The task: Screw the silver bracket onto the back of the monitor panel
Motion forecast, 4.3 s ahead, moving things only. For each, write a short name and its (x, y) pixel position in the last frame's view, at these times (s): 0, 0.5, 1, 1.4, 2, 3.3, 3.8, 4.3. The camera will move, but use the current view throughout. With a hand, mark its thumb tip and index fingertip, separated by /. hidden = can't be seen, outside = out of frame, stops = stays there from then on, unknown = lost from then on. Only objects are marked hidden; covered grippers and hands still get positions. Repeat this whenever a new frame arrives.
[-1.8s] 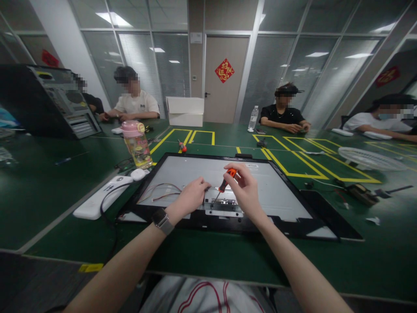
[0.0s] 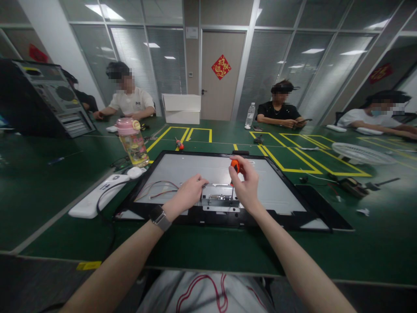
right hand: (231, 167)/(229, 160) (236, 160)/(230, 162) (245, 158)/(246, 169) (241, 158)/(237, 168) (240, 159)/(240, 167) (240, 161)/(231, 161) (234, 166)/(226, 164) (236, 167)/(231, 163)

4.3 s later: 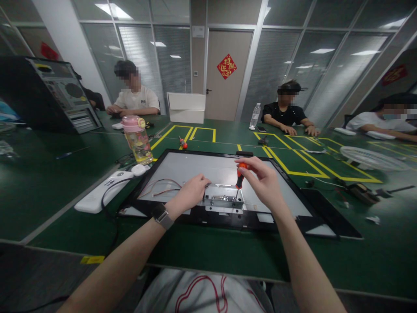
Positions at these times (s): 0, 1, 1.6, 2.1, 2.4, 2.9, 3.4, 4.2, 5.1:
right hand: (241, 169)/(236, 164) (254, 167)/(243, 160) (254, 166)/(243, 161) (254, 166)/(243, 164) (245, 167)/(243, 165) (247, 167)/(242, 165) (248, 167)/(242, 163) (245, 168)/(239, 163) (248, 167)/(246, 165)

